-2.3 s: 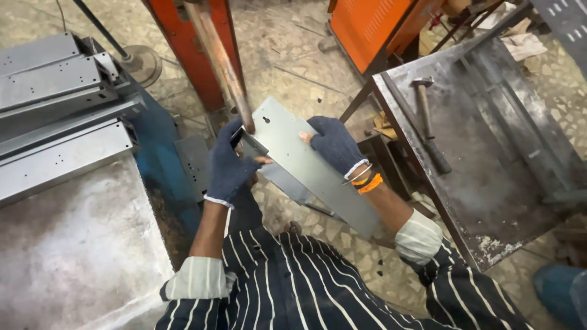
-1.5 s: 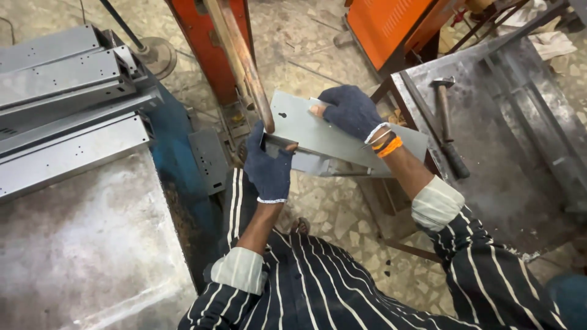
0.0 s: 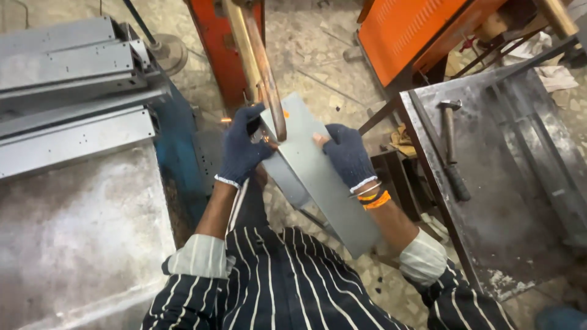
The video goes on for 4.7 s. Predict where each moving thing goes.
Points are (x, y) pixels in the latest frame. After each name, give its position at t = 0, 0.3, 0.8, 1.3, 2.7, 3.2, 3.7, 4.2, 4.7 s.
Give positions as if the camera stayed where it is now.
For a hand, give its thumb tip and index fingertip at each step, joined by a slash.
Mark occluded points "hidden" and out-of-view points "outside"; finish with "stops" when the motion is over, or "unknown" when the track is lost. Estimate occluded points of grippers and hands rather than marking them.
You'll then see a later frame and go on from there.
grey sheet-metal frame: (316, 179) (335, 179) (348, 154) (349, 153) (382, 232) (470, 237) (481, 215) (467, 193) (401, 193)
small flat metal strip: hidden hidden hidden hidden hidden (360, 177) (399, 135) (430, 132) (450, 165)
left hand: (278, 146)/(262, 114) (294, 157)/(272, 126) (302, 153)/(270, 131) (303, 152)/(273, 129) (324, 184)/(326, 179) (356, 187)/(350, 190) (393, 139)/(387, 153) (420, 138)/(410, 151) (440, 172)/(426, 176)
right hand: (316, 136)/(320, 140) (326, 136)/(336, 142) (322, 117)/(330, 119) (323, 118)/(331, 121) (390, 180)/(391, 189) (488, 192)/(485, 206) outside/(569, 204) outside (418, 198)/(423, 197)

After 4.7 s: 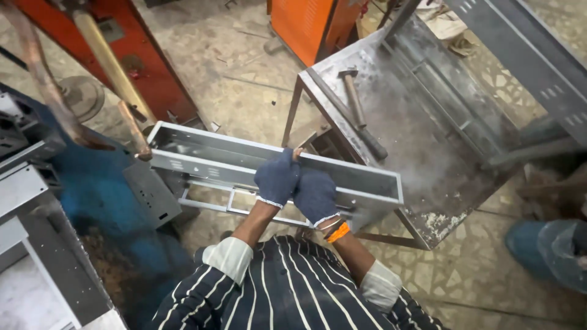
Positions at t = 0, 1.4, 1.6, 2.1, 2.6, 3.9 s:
grey sheet-metal frame: (271, 183) (250, 206) (220, 222) (169, 264) (121, 269) (71, 244)
small flat metal strip: (306, 142) (208, 149) (206, 161) (168, 188) (93, 204) (56, 199)
left hand: (298, 152)/(290, 159) (194, 156)/(200, 175) (192, 167)/(201, 186) (155, 198)/(167, 211) (78, 217)/(105, 231) (35, 197)/(59, 201)
right hand: (291, 182)/(296, 179) (305, 221)/(324, 214) (290, 218)/(297, 207) (236, 224)/(232, 206) (169, 210)/(168, 192) (106, 205)/(107, 144)

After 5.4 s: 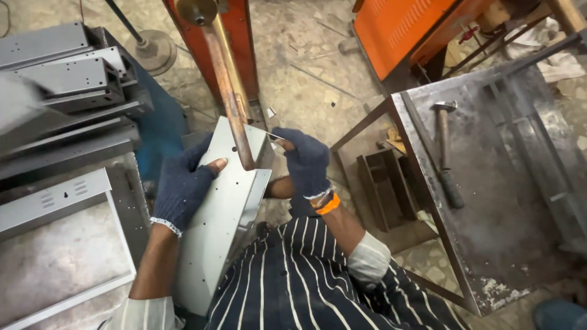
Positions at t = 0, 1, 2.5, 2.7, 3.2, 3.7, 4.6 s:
right hand: (284, 138)/(279, 131) (255, 178)/(265, 125) (270, 149)/(262, 136) (271, 148)/(263, 136) (272, 152)/(266, 139) (266, 167)/(263, 142) (249, 170)/(267, 133)

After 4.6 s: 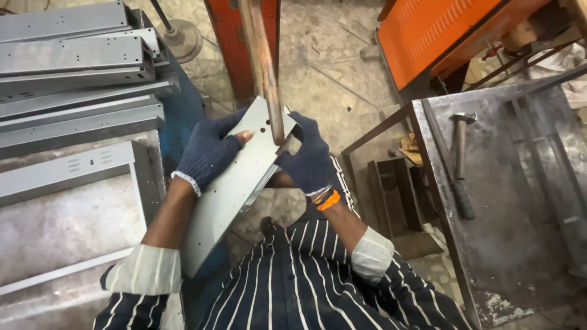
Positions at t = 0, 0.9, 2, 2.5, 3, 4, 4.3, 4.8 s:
grey sheet-metal frame: (234, 183) (194, 165) (248, 213) (277, 240) (335, 252) (488, 241) outside outside
small flat metal strip: hidden hidden (309, 154) (336, 167) (376, 197) (386, 132) (416, 165) (462, 181)
left hand: (248, 133)/(245, 110) (244, 110)/(235, 113) (252, 136)/(245, 150) (283, 164)/(276, 174) (366, 204)/(357, 199) (402, 131)/(403, 129) (425, 172)/(419, 177) (473, 187)/(458, 193)
right hand: (272, 148)/(293, 114) (267, 173)/(288, 135) (313, 154)/(309, 140) (343, 174)/(342, 167) (387, 200)/(380, 191) (458, 230)/(480, 226) (571, 197)/outside outside

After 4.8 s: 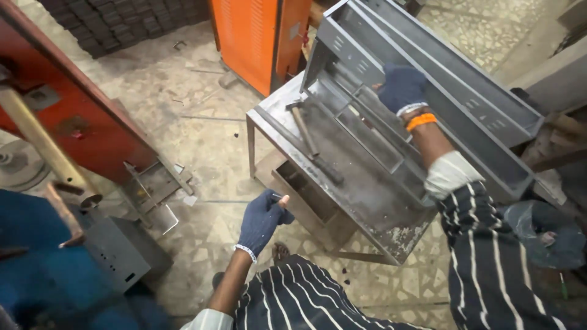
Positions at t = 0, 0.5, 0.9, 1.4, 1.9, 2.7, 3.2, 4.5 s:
grey sheet-metal frame: (408, 115) (413, 91) (412, 90) (402, 83) (415, 64) (326, 139) stops
grey sheet-metal frame: (449, 78) (449, 78) (449, 78) (460, 71) (463, 48) (360, 111) stops
small flat metal strip: (277, 196) (289, 188) (299, 180) (329, 158) (322, 164) (293, 158) (131, 244) (154, 242)
left hand: (287, 198)/(282, 208) (299, 187)/(295, 196) (308, 177)/(304, 187) (338, 156)/(338, 163) (331, 159)/(330, 164) (301, 153)/(300, 158) (136, 253)/(146, 255) (166, 276)/(160, 282)
right hand: (374, 87)/(386, 78) (374, 69)/(386, 59) (348, 132)/(360, 102) (356, 136)/(375, 111) (376, 119)/(394, 96) (318, 133)/(328, 106) (164, 242)/(154, 213) (162, 256)/(167, 237)

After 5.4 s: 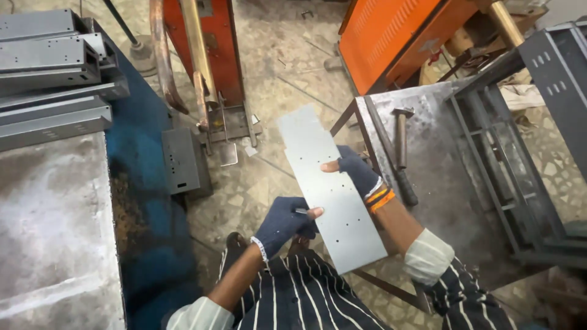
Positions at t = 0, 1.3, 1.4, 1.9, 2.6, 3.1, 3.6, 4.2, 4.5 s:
grey sheet-metal frame: (328, 191) (158, 169) (149, 169) (162, 178) (195, 177) (190, 173) (189, 168) (182, 155) (182, 151)
small flat metal strip: (302, 212) (208, 199) (201, 187) (167, 127) (165, 127) (164, 125) hidden hidden hidden
left hand: (320, 211)/(315, 219) (214, 206)/(229, 191) (183, 196)/(209, 171) (169, 142)/(165, 117) (171, 128)/(170, 119) (173, 126)/(171, 116) (175, 123)/(178, 113) (198, 131)/(186, 116) (197, 128)/(187, 114)
right hand: (326, 167)/(310, 158) (207, 180)/(225, 117) (204, 181)/(222, 117) (207, 183)/(220, 118) (213, 187)/(218, 121) (212, 187)/(217, 121) (210, 182)/(214, 119) (208, 174)/(217, 116) (211, 175)/(219, 117)

